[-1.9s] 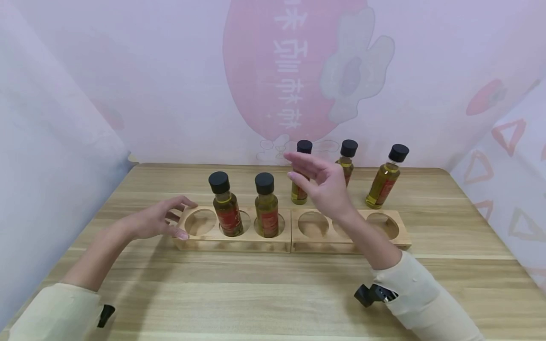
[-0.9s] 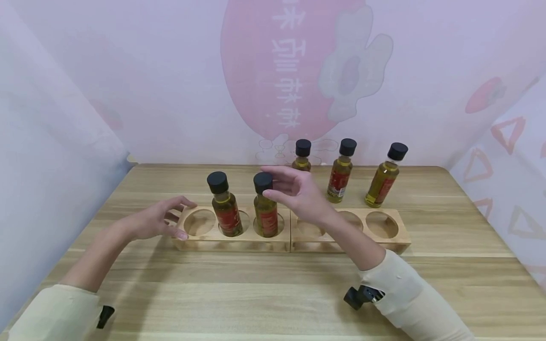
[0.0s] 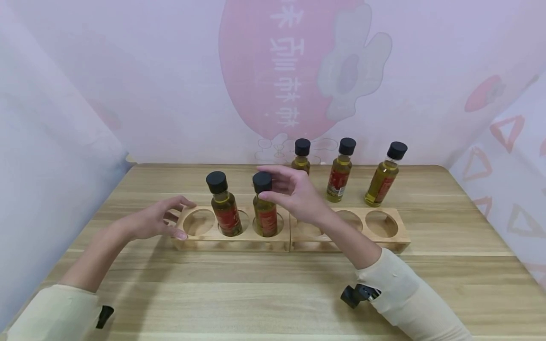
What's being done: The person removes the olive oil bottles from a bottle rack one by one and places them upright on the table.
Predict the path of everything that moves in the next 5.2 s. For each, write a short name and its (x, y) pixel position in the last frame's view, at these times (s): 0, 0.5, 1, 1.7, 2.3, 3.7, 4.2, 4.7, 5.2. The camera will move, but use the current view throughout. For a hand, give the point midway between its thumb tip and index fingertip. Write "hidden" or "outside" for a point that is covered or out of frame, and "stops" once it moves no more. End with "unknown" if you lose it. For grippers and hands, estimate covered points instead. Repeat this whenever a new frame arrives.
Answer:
olive oil bottle with black cap and red label: (264, 207) (265, 206) (265, 206) (267, 207) (268, 204) (271, 198) (273, 193) (276, 186) (277, 180)
right hand: (249, 182) (249, 183) (250, 183) (252, 183) (254, 180) (262, 174) (265, 169) (269, 161) (270, 157)

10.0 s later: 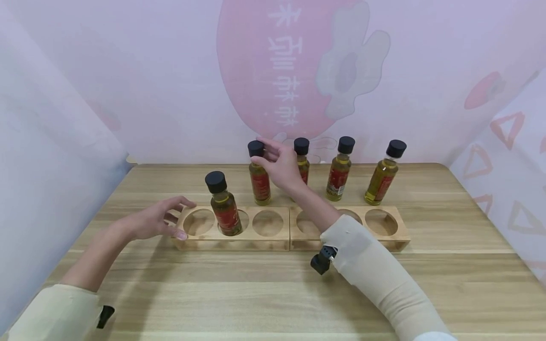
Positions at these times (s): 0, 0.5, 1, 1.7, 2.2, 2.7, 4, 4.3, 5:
right hand: (244, 147) (246, 147) (250, 147) (242, 158) (227, 172) (214, 179) (206, 181) stops

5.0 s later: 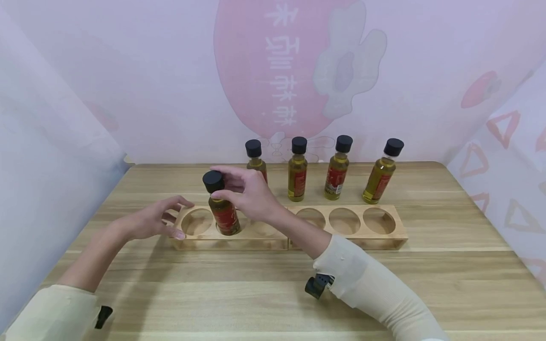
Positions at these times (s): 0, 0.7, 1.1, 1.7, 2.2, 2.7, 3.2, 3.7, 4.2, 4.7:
olive oil bottle with black cap and red label: (222, 205) (222, 206) (224, 205) (227, 204) (232, 201) (232, 198) (231, 193) (229, 186) (228, 181) (226, 178)
right hand: (202, 182) (202, 186) (204, 185) (209, 184) (215, 180) (218, 175) (217, 172) (218, 166) (218, 160) (215, 160)

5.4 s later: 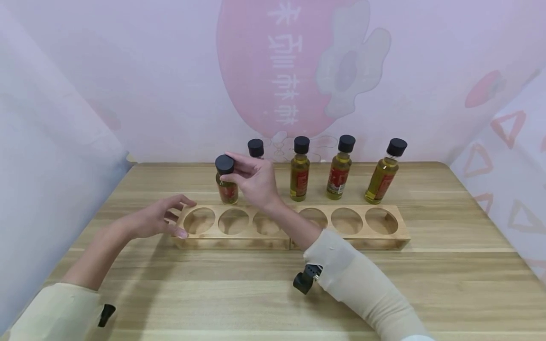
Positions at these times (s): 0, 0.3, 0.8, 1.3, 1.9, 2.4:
olive oil bottle with black cap and red label: (227, 181) (228, 181) (227, 180) (223, 179) (220, 177) (218, 174)
right hand: (214, 164) (214, 164) (214, 163) (208, 159) (203, 154) (202, 152)

